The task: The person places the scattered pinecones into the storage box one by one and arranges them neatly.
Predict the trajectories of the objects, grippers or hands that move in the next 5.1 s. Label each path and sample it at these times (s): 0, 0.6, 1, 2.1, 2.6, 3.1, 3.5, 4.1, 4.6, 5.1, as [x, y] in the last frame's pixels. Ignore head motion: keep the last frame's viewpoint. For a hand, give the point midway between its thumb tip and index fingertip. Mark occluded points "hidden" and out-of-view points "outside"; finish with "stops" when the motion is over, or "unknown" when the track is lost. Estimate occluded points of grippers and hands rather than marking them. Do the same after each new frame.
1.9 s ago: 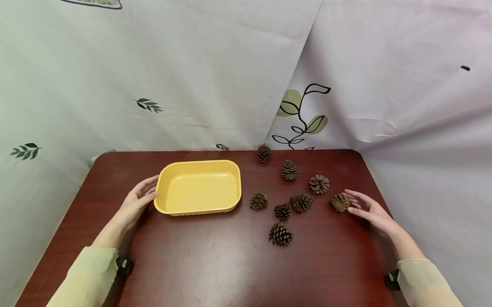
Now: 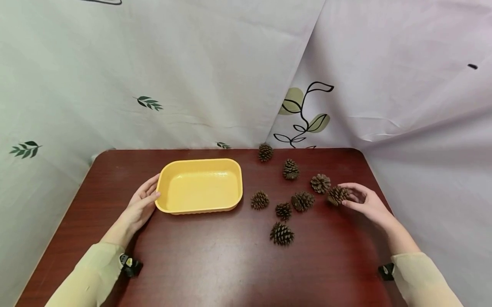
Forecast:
brown pinecone: [337, 195] [304, 180] [279, 176] [213, 174] [191, 184] [182, 194] [179, 199] [173, 200] stops
right hand: [339, 195] [304, 179] [278, 174] [210, 173] [187, 183] [177, 194] [172, 200] [165, 201] [166, 199] [179, 187]

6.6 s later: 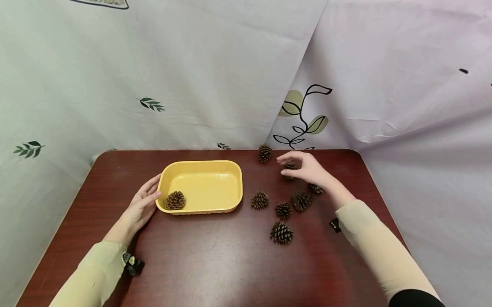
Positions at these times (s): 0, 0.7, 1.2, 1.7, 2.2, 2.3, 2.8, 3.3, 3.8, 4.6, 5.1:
round grey-brown pinecone: [317, 188] [317, 188] [317, 188] [319, 183] [319, 183] [318, 181] [309, 170] [285, 163] [253, 165] [211, 180] [198, 188]
right hand: [277, 167] [316, 171] [322, 178] [321, 182] [320, 181] [319, 179] [311, 167] [286, 159] [251, 162] [206, 177] [191, 187]

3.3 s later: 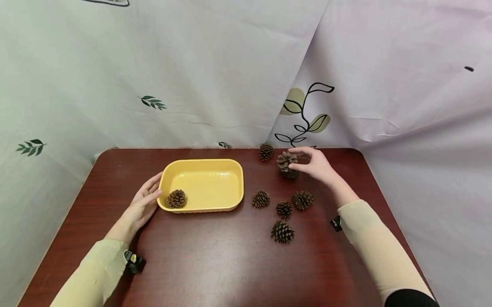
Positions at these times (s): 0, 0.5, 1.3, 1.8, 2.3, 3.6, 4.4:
round grey-brown pinecone: [287, 162] [254, 163] [212, 178] [199, 187] [195, 194] [196, 198] [196, 198]
right hand: [287, 158] [252, 161] [207, 176] [192, 186] [187, 193] [187, 197] [214, 174]

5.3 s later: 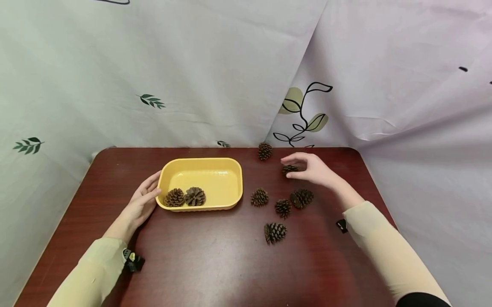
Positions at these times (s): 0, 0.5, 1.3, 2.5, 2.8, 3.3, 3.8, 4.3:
large brown pinecone: [301, 199] [301, 199] [301, 199] [302, 191] [297, 184] [273, 179] [242, 181] [222, 184]
right hand: [282, 169] [302, 186] [304, 198] [305, 186] [300, 180] [274, 174] [241, 175] [219, 179]

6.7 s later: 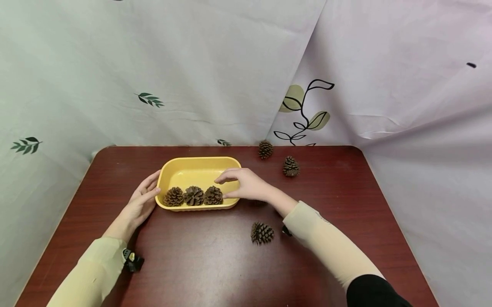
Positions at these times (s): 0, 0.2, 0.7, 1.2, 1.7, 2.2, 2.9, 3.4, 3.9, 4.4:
dark pinecone with pale tips: [262, 233] [262, 233] [262, 233] [262, 233] [262, 233] [264, 234] [260, 233] [259, 230] [255, 219] [246, 194]
right hand: [214, 191] [224, 192] [247, 207] [264, 221] [266, 229] [264, 234] [258, 236] [257, 232] [254, 218] [247, 193]

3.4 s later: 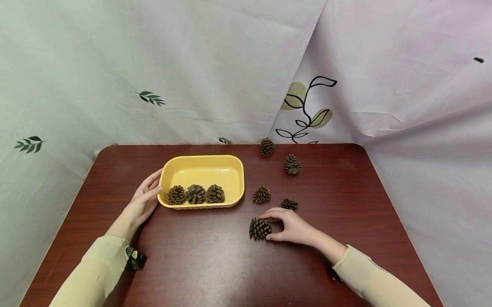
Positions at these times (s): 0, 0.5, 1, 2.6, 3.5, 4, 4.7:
dark pinecone with pale tips: [261, 229] [256, 217] [248, 192] [232, 185] [229, 192] stops
right hand: [259, 230] [256, 216] [248, 191] [228, 185] [226, 192] [226, 191] [239, 183]

